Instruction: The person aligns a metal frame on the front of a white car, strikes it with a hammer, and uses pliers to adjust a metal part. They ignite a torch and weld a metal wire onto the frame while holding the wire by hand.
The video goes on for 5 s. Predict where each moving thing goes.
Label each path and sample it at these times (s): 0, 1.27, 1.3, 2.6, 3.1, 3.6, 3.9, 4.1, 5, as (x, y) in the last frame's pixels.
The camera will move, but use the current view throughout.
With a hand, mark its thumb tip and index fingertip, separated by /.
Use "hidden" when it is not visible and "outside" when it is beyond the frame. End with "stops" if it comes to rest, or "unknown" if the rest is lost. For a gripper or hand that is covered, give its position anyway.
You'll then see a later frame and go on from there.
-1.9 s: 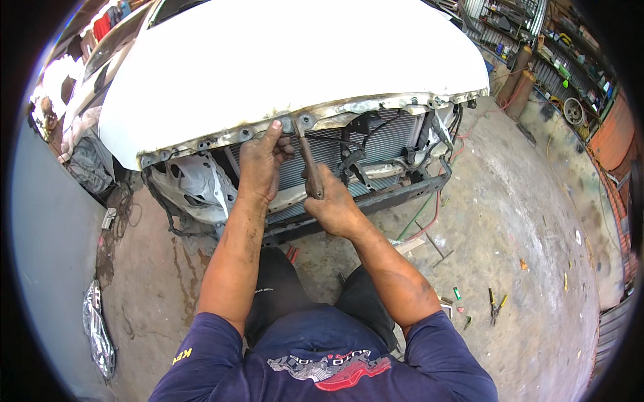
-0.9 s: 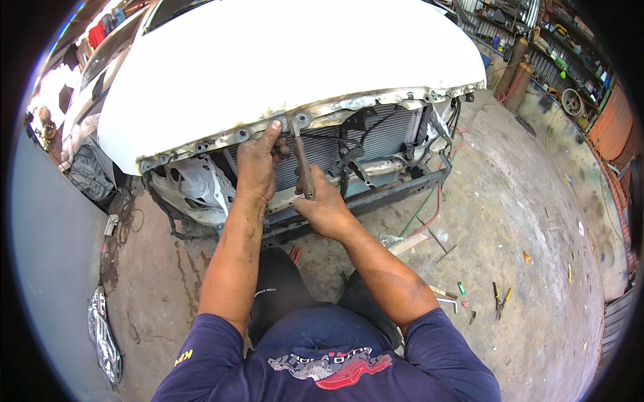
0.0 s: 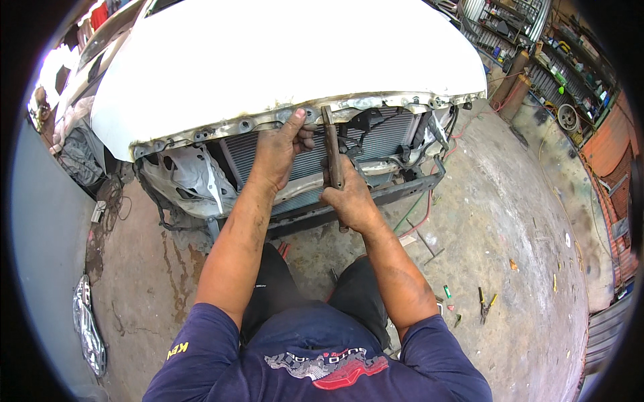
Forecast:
right hand: (324, 196)/(325, 166) (332, 197)/(326, 166) (332, 195)/(328, 166) (331, 197)/(327, 169) (335, 195)/(332, 167) (338, 187)/(335, 161) stops

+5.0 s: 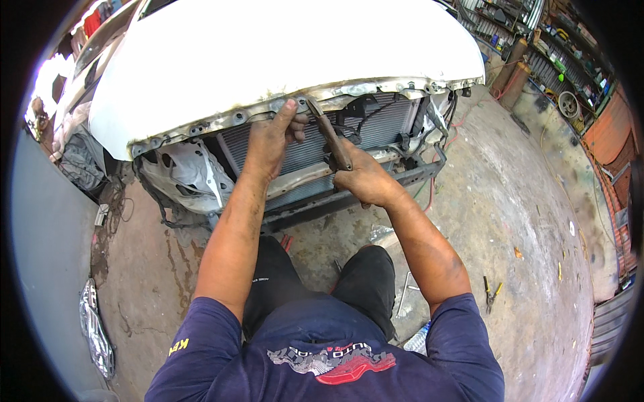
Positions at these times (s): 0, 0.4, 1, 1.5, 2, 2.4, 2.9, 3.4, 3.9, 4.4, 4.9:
rusty locking pliers: (333, 141) (315, 145) (294, 150) (292, 151) (293, 150) (296, 149) (327, 144) (340, 138) (342, 136) stops
left hand: (288, 103)/(297, 113) (274, 104)/(287, 114) (264, 105)/(279, 111) (262, 104)/(276, 114) (264, 104)/(276, 111) (278, 103)/(290, 109) (294, 104)/(303, 119) (301, 106)/(310, 121) stops
right hand: (336, 177)/(332, 152) (320, 185)/(314, 156) (293, 187)/(299, 163) (292, 190)/(297, 165) (296, 187)/(299, 167) (296, 184)/(299, 163) (323, 184)/(322, 157) (335, 177)/(327, 148) (342, 176)/(330, 150) (347, 175)/(339, 148) (347, 174)/(337, 149)

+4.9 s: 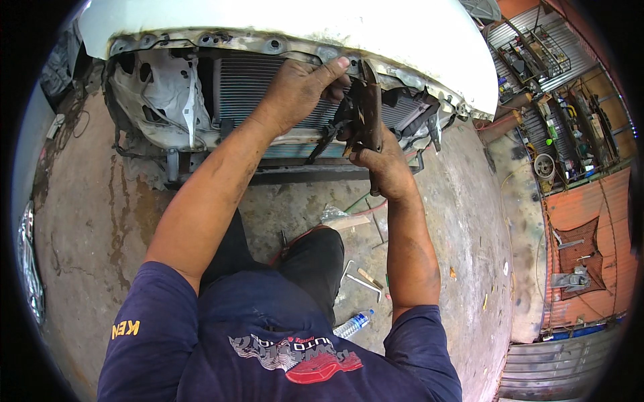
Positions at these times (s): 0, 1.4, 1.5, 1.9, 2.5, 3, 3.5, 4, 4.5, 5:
rusty locking pliers: (369, 116) (369, 117) (371, 117) (365, 114) (367, 118) (368, 118) (373, 109) (374, 102) (379, 130) (381, 132)
left hand: (348, 64)/(345, 84) (345, 63)/(340, 83) (344, 63)/(341, 84) (343, 64)/(340, 82) (346, 64)/(343, 84) (345, 64)/(342, 83) (390, 106)/(364, 104) (367, 106)/(360, 104) stops
right hand: (355, 156)/(350, 125) (351, 155)/(347, 126) (351, 155)/(347, 127) (345, 155)/(346, 124) (353, 157)/(347, 128) (353, 156)/(350, 128) (351, 155)/(352, 134) (341, 147)/(366, 123) (356, 193)/(349, 194) (348, 194)/(352, 197)

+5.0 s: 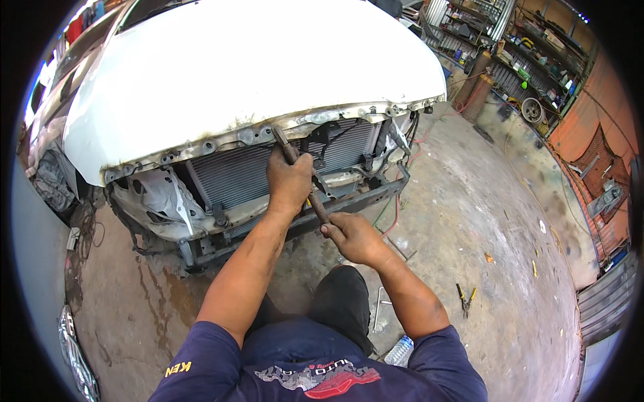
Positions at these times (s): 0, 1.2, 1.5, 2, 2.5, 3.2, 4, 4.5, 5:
rusty locking pliers: (303, 176) (306, 179) (301, 176) (295, 173) (303, 162) (313, 164) stops
left hand: (306, 155)/(301, 155) (303, 156)/(298, 154) (297, 157)/(293, 156) (300, 158)/(297, 155) (255, 140)/(259, 141) (262, 133)/(261, 125) (231, 138)/(242, 143) (209, 117)/(226, 118) (209, 99)/(226, 101)
right hand: (325, 231)/(331, 232) (326, 225)/(335, 223) (300, 213)/(310, 181) (297, 198)/(301, 170) (318, 196)/(316, 184) (371, 234)/(382, 214) (353, 346)/(356, 347) (347, 368)/(348, 369) (355, 372)/(358, 371)

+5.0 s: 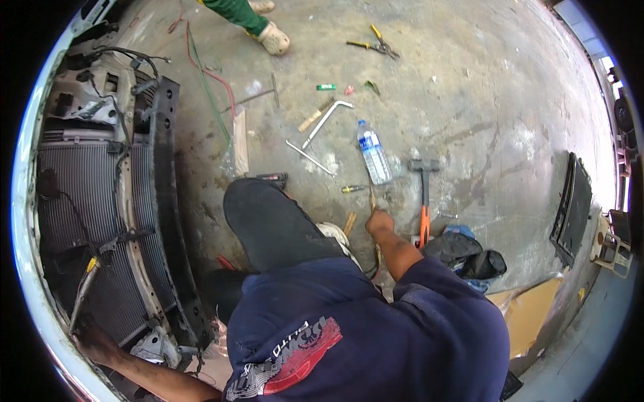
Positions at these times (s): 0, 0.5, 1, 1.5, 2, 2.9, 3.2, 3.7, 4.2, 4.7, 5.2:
wooden-handled body hammer: (349, 225) (355, 224) (362, 222) (370, 220) (170, 198) (253, 250) (217, 261) (78, 317) (81, 322) (80, 325) (82, 331)
left hand: (76, 335)/(73, 319) (79, 336)/(77, 319) (82, 327)/(81, 313) (87, 323)/(88, 312) (83, 328)/(85, 310) (83, 330)/(86, 308) (84, 325)/(90, 304) (78, 335)/(82, 307) (77, 335)/(80, 304) (82, 352)/(76, 316) (85, 361)/(73, 324)
right hand: (373, 218)/(376, 212) (346, 237)/(345, 232) (356, 255)/(357, 249) (390, 213)/(392, 206) (151, 230)/(149, 199) (260, 263)/(251, 248) (218, 275)/(206, 257) (101, 332)/(68, 336) (99, 329)/(70, 342) (99, 330)/(72, 347) (102, 338)/(77, 354)

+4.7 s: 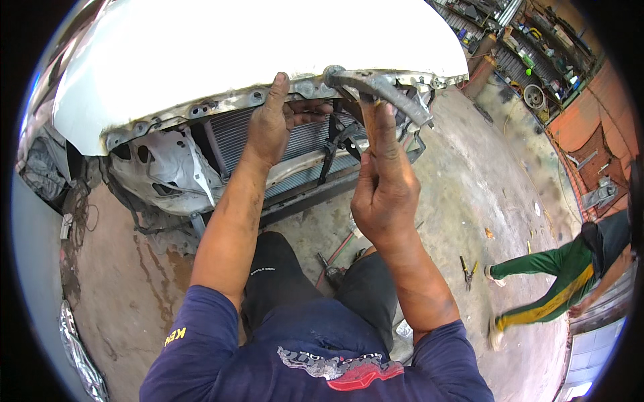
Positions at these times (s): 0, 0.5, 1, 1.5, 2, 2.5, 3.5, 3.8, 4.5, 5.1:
wooden-handled body hammer: (373, 126) (369, 126) (360, 118) (367, 120) (332, 228) (306, 170) (321, 172) (327, 169) (328, 170) (364, 146)
left hand: (276, 71)/(316, 88) (265, 70)/(311, 78) (264, 70)/(306, 77) (261, 70)/(307, 81) (301, 111)/(282, 103) (275, 93)/(261, 12) unknown
right hand: (368, 157)/(376, 100) (361, 159)/(365, 102) (358, 155)/(355, 96) (356, 154)/(362, 97) (333, 213)/(326, 189) (312, 153)/(301, 149) (324, 149)/(311, 141) (331, 144)/(316, 131) (330, 155)/(314, 134) (355, 174)/(367, 120)

